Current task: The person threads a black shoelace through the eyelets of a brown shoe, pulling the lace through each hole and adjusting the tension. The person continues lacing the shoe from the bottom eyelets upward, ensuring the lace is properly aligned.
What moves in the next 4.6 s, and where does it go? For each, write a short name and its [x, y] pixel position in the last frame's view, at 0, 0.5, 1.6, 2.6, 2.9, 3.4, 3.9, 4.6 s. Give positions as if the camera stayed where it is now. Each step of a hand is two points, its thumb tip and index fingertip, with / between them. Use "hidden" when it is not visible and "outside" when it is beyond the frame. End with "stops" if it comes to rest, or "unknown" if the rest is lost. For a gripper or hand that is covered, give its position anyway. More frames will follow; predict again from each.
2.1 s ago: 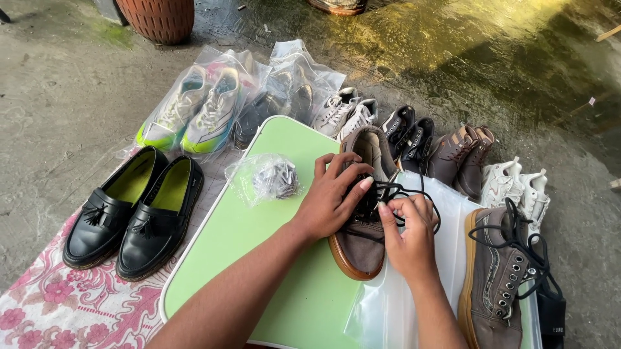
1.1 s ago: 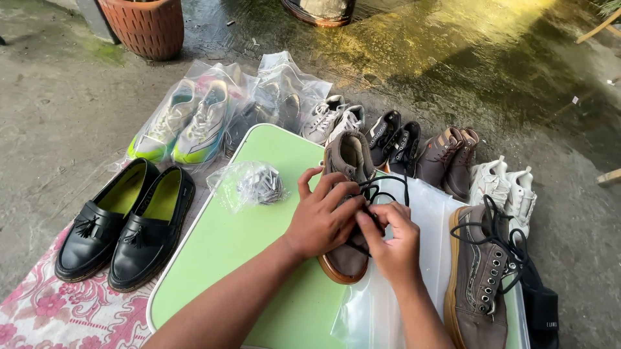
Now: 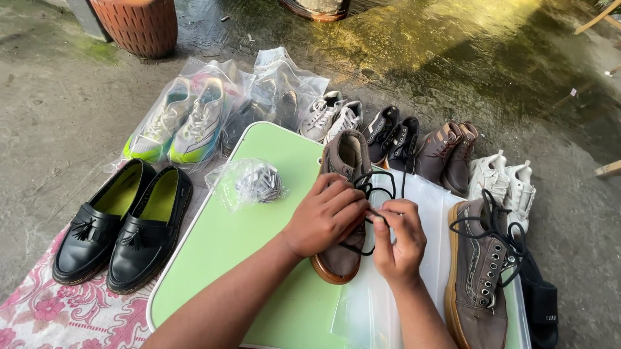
left hand: [369, 207]/[366, 205] [364, 202]/[360, 203] [349, 194]/[352, 189] [360, 209]/[364, 201] [333, 196]/[360, 178] [335, 191]/[345, 186] [332, 185]/[338, 180] [335, 183]/[346, 176]
right hand: [380, 216]/[374, 219] [381, 210]/[380, 191] [365, 212]/[368, 206] [380, 207]/[378, 218] [426, 218]/[414, 231] [409, 198]/[420, 192] [352, 217]/[362, 190] [350, 202]/[353, 199]

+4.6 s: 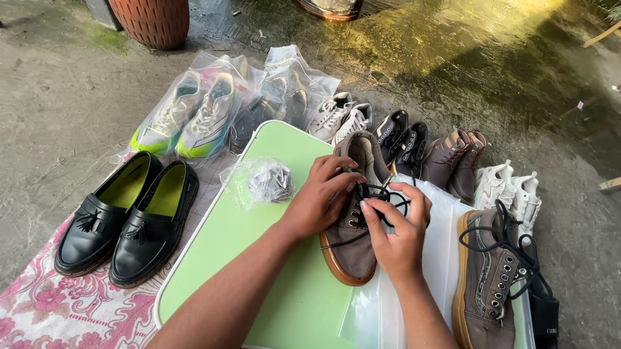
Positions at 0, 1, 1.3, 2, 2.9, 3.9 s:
black shoelace: [374, 200] [389, 207] [393, 209] [386, 214] [394, 216] [387, 215]
left hand: [349, 186]/[361, 180] [365, 207]/[373, 193] [356, 189]/[359, 181] [362, 206]/[368, 198] [364, 204]/[370, 200] [381, 222]/[369, 198]
right hand: [364, 206]/[367, 204] [451, 217]/[436, 224] [434, 203]/[429, 217] [393, 214]/[398, 211] [472, 219]/[474, 215] [392, 235]/[397, 231]

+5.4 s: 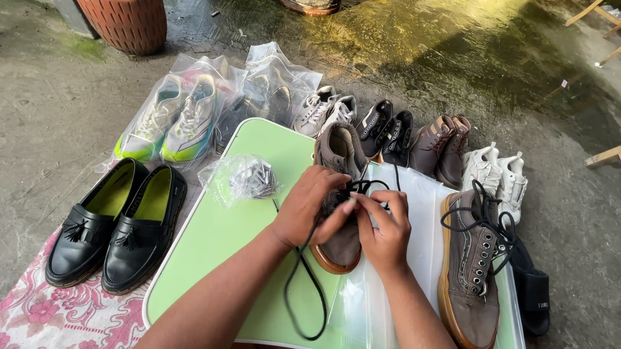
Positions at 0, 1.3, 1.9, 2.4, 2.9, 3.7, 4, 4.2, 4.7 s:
black shoelace: [349, 202] [344, 202] [353, 200] [353, 200] [354, 200] [357, 204] stops
left hand: [351, 206]/[350, 180] [327, 182]/[336, 184] [332, 194]/[339, 185] [342, 181]/[345, 176] [350, 184]/[348, 181] [360, 197]/[355, 192] [359, 195]/[351, 191] [360, 197]/[354, 193] [359, 198]/[354, 196]
right hand: [358, 200]/[355, 195] [347, 203]/[343, 195] [376, 204]/[393, 221] [366, 206]/[371, 205] [389, 201]/[399, 182] [368, 199]/[364, 190] [442, 207]/[434, 205] [378, 203]/[381, 184] [395, 197]/[423, 172]

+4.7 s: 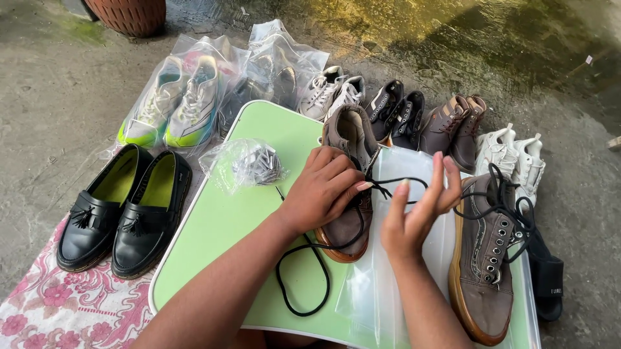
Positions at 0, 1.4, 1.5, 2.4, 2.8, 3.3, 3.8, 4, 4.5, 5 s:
black shoelace: [369, 190] [362, 203] [360, 203] [356, 186] [353, 186] [350, 186] [348, 193] [354, 194] [360, 191] [346, 189]
left hand: [366, 183]/[361, 181] [360, 174]/[357, 170] [354, 172]/[356, 168] [351, 168]/[352, 161] [333, 169]/[341, 154] [335, 164]/[334, 168] [294, 139]/[307, 160] [324, 167]/[332, 174] [350, 198]/[358, 167] [338, 172]/[324, 154]
right hand: [405, 182]/[436, 156] [369, 206]/[359, 210] [368, 199]/[362, 208] [381, 178]/[378, 183] [418, 175]/[410, 179] [360, 185]/[368, 186] [394, 183]/[391, 196] [390, 196]/[388, 206] [399, 193]/[392, 201] [420, 181]/[410, 189]

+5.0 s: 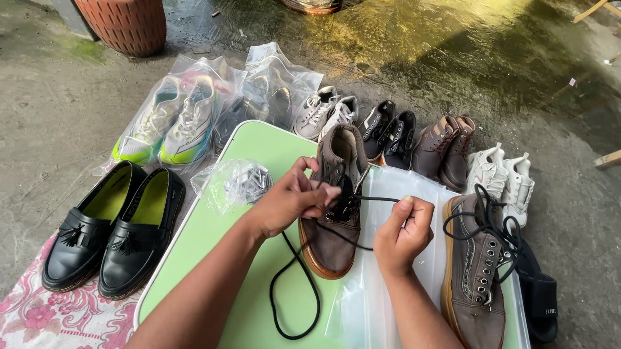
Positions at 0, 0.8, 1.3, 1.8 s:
black shoelace: [340, 208] [322, 205] [350, 209] [343, 202]
left hand: [332, 191]/[318, 173] [312, 160]/[320, 167] [340, 194]/[328, 201] [339, 181]/[322, 182]
right hand: [412, 201]/[402, 208] [347, 206]/[346, 201] [387, 189]/[393, 187] [353, 210]/[352, 206]

